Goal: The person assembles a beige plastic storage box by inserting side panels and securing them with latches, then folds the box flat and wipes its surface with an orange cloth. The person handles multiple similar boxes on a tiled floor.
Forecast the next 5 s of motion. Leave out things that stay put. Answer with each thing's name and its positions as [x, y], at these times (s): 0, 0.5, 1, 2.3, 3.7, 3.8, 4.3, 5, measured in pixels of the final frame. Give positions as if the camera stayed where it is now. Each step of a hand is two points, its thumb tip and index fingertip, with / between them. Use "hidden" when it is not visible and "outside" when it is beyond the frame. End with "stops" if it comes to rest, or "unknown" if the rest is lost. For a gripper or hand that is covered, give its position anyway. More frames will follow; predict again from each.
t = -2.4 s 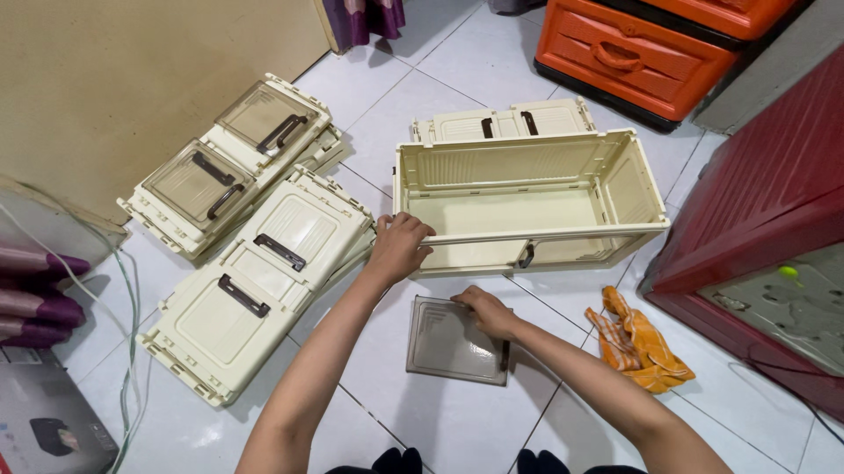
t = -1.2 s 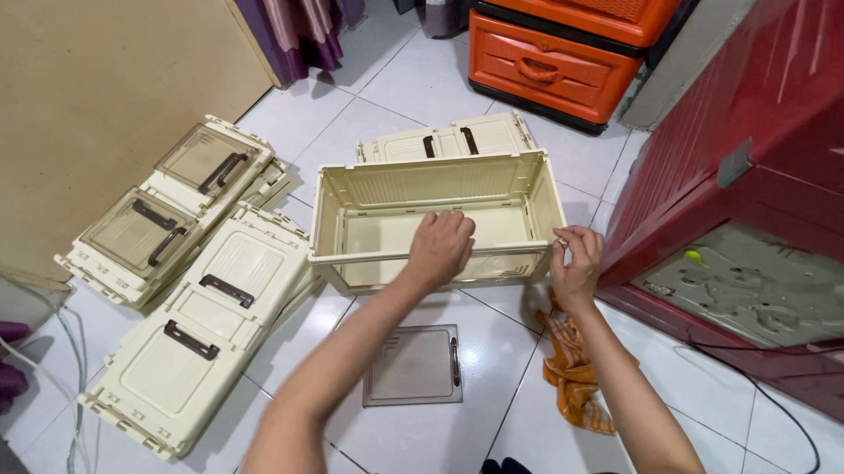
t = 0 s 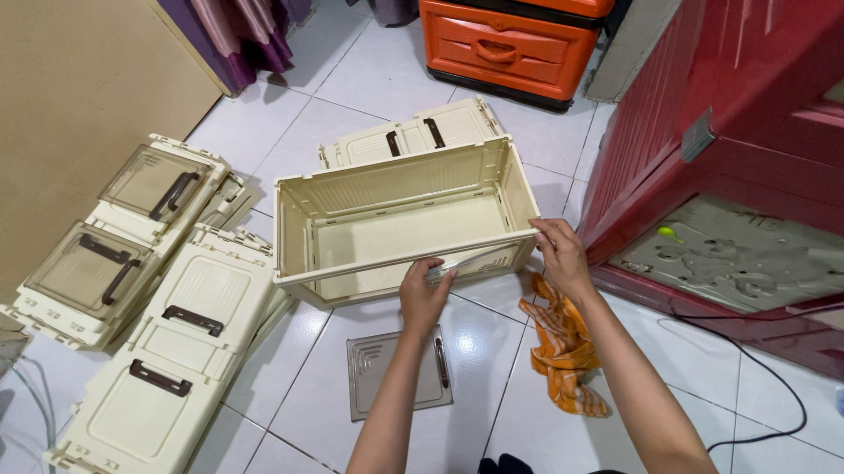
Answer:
smoky transparent door with dark handle: [392, 373] [392, 373] [392, 373] [392, 373] [392, 373] [392, 373] [392, 373] [369, 376]
smoky transparent door with dark handle: [477, 263] [472, 262] [476, 270] [525, 312] [524, 295] [519, 295] [478, 327] [481, 342]
left hand: [454, 272]/[440, 265] [424, 263]/[426, 282] [423, 270]/[435, 277] [528, 240]/[519, 237] [532, 366]/[525, 320] [514, 349]/[509, 318] [431, 318]/[419, 299] [387, 399]/[372, 339]
right hand: [538, 234]/[530, 221] [537, 234]/[531, 222] [536, 233]/[530, 222] [522, 270]/[533, 245] [534, 267]/[554, 232] [531, 266]/[551, 237] [517, 288]/[514, 272] [512, 309]/[514, 291]

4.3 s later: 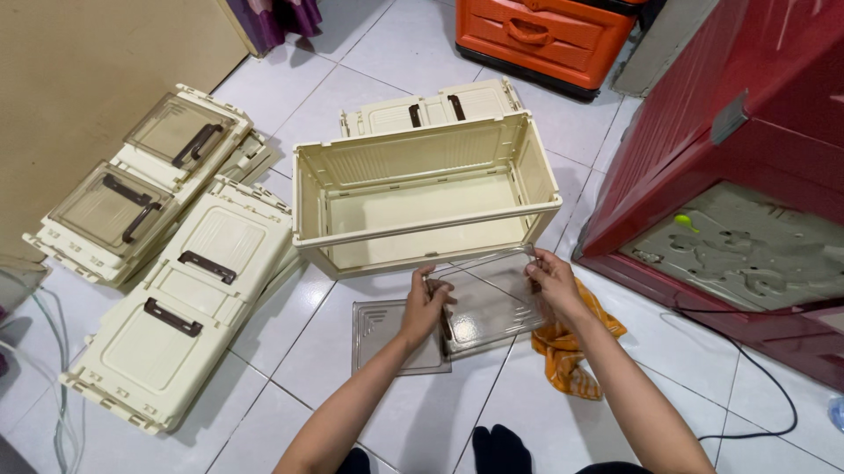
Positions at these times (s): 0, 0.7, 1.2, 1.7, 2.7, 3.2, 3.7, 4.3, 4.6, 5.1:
smoky transparent door with dark handle: [393, 334] [377, 338] [364, 345] stops
smoky transparent door with dark handle: [488, 300] [488, 317] [469, 324] stops
beige rectangular door frame: [427, 230] [427, 230] [427, 230] [427, 230] [413, 229] [410, 229] [422, 225] stops
left hand: [443, 286]/[433, 267] [393, 361]/[383, 305] [308, 289]/[296, 264] [310, 265]/[304, 230] [312, 253]/[302, 239] [311, 250]/[302, 236] [309, 247]/[300, 239] [314, 243]/[299, 238] stops
right hand: [530, 266]/[527, 251] [521, 288]/[525, 271] [475, 287]/[474, 267] [323, 247]/[315, 233] [311, 245]/[305, 241] [313, 247]/[313, 234] [327, 247]/[322, 246] [326, 244]/[327, 248] [327, 245]/[327, 252] [336, 251]/[331, 246]

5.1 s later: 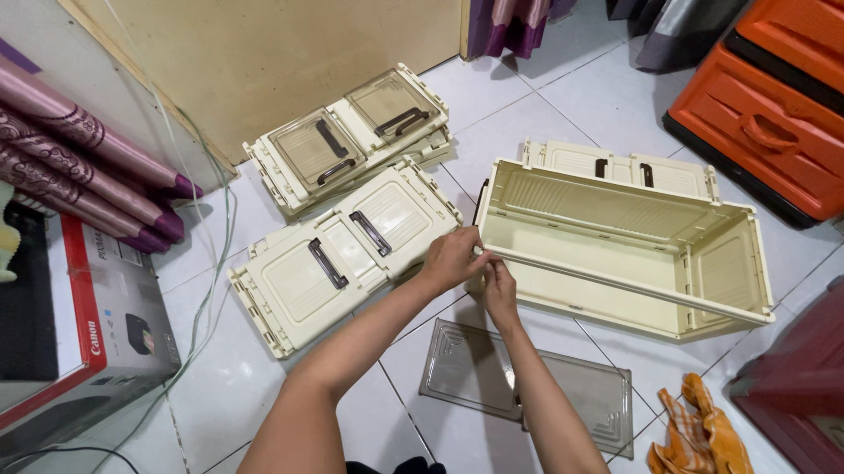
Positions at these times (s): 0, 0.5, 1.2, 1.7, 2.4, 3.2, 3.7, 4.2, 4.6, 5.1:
beige rectangular door frame: [622, 284] [620, 282] [615, 299] [619, 293] [619, 293] [619, 293] [594, 294] [584, 286] [591, 274] [595, 267]
beige folding storage box body: [595, 265] [593, 262] [595, 278] [598, 279] [592, 277] [626, 281] [622, 278] [619, 273] [614, 273] [600, 269]
left hand: [490, 255]/[476, 246] [491, 249]/[476, 245] [481, 273]/[464, 240] [477, 269]/[469, 252] [480, 271]/[473, 255] [612, 289]/[625, 262] [763, 361]/[749, 341] [746, 345]/[745, 335] [746, 336]/[755, 329] [743, 320]/[742, 313]
right hand: [488, 265]/[482, 257] [480, 274]/[477, 274] [475, 280]/[473, 275] [474, 272]/[477, 273] [519, 313]/[519, 308] [798, 354]/[795, 328] [758, 360]/[771, 341] [742, 345]/[761, 343] [713, 357]/[749, 339] [698, 353]/[722, 343]

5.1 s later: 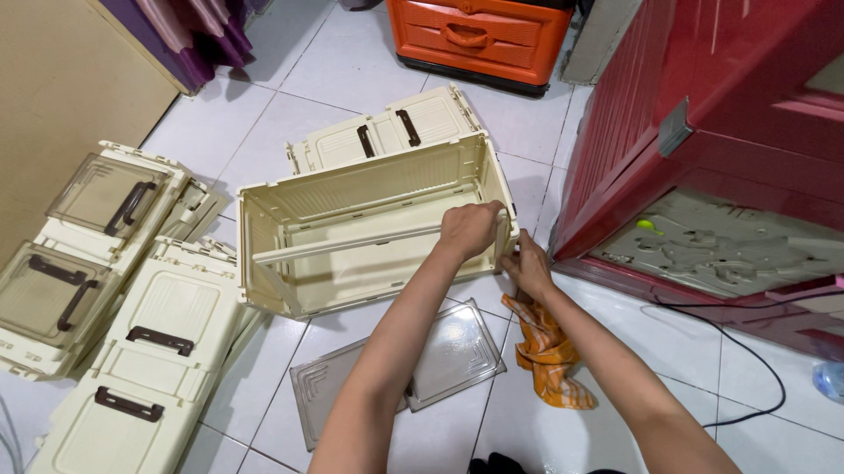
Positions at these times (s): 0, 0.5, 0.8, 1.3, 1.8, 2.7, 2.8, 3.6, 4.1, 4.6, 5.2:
beige rectangular door frame: [380, 244] [389, 242] [390, 245] [389, 254] [391, 251] [394, 252] [394, 252] [405, 258] [406, 259] [407, 253] [403, 348]
beige folding storage box body: [380, 246] [385, 244] [385, 246] [385, 243] [387, 241] [397, 251] stops
left hand: [498, 220]/[498, 212] [489, 269]/[489, 253] [498, 266]/[495, 269] [490, 261]/[483, 263] [461, 281]/[451, 272] [449, 285]/[434, 279] [448, 290]/[434, 272] [346, 307]/[336, 301] [332, 324]/[323, 314] [325, 321]/[324, 309] [318, 457]/[317, 449]
right hand: [501, 257]/[512, 238] [503, 258]/[514, 236] [504, 263]/[516, 239] [504, 265]/[515, 253] [504, 265]/[525, 259] [473, 273]/[464, 267] [474, 273]/[471, 271] [495, 270]/[484, 268] [503, 266]/[484, 256] [509, 248]/[491, 241] [515, 345]/[515, 328]

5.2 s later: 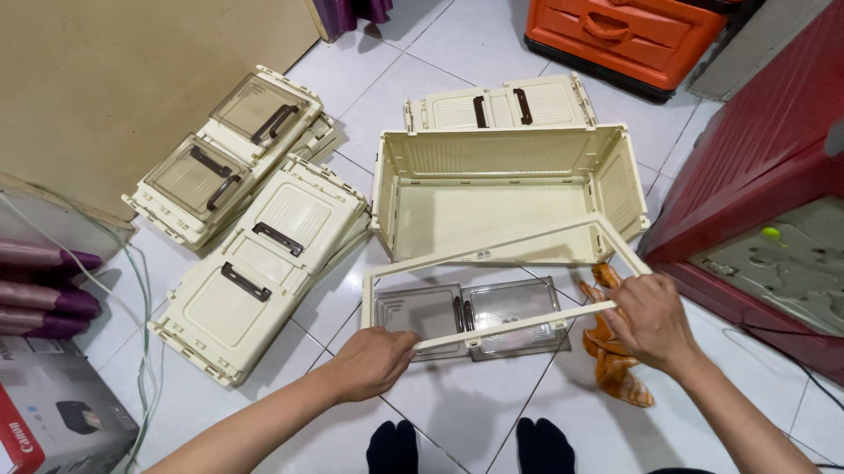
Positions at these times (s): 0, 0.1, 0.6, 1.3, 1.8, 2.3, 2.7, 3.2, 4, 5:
beige rectangular door frame: [494, 290] [486, 303] [474, 314] stops
left hand: [410, 355]/[408, 349] [406, 357]/[403, 351] [401, 358]/[400, 353] [414, 310]/[412, 301] [391, 152]/[371, 123] [384, 164]/[374, 130] [388, 168]/[380, 128] [390, 164]/[382, 126] [405, 144]/[384, 110] [571, 140]/[576, 138]
right hand: [607, 311]/[610, 297] [587, 329]/[592, 319] [558, 341]/[559, 335] [546, 344]/[538, 330] [462, 201]/[461, 192] [417, 149]/[401, 111] [411, 138]/[401, 131] [412, 170]/[404, 163] [587, 124]/[589, 83] [632, 144]/[622, 116]

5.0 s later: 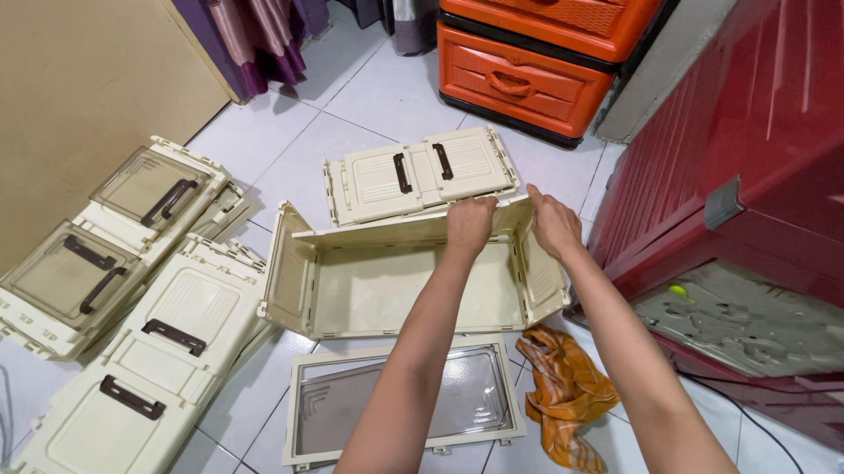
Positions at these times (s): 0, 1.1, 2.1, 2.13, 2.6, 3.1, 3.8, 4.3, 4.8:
long beige ribbed panel: [406, 230] [418, 278] [424, 278] [425, 276] [423, 280] [428, 271] [448, 259] [456, 309] [403, 403]
beige folding storage box body: [415, 286] [416, 308] stops
left hand: [485, 209]/[491, 207] [450, 304]/[449, 272] [459, 276]/[439, 253] [459, 274]/[439, 251] [451, 253]/[437, 237] [421, 241]/[409, 236] [345, 255]/[331, 252] [354, 317]/[340, 329] [292, 411]/[268, 398]
right hand: [543, 213]/[530, 185] [537, 240]/[539, 241] [494, 272]/[520, 288] [494, 272]/[519, 289] [492, 273]/[525, 272] [505, 262]/[522, 269] [541, 254]/[556, 237] [558, 292]/[570, 269] [523, 391]/[535, 382]

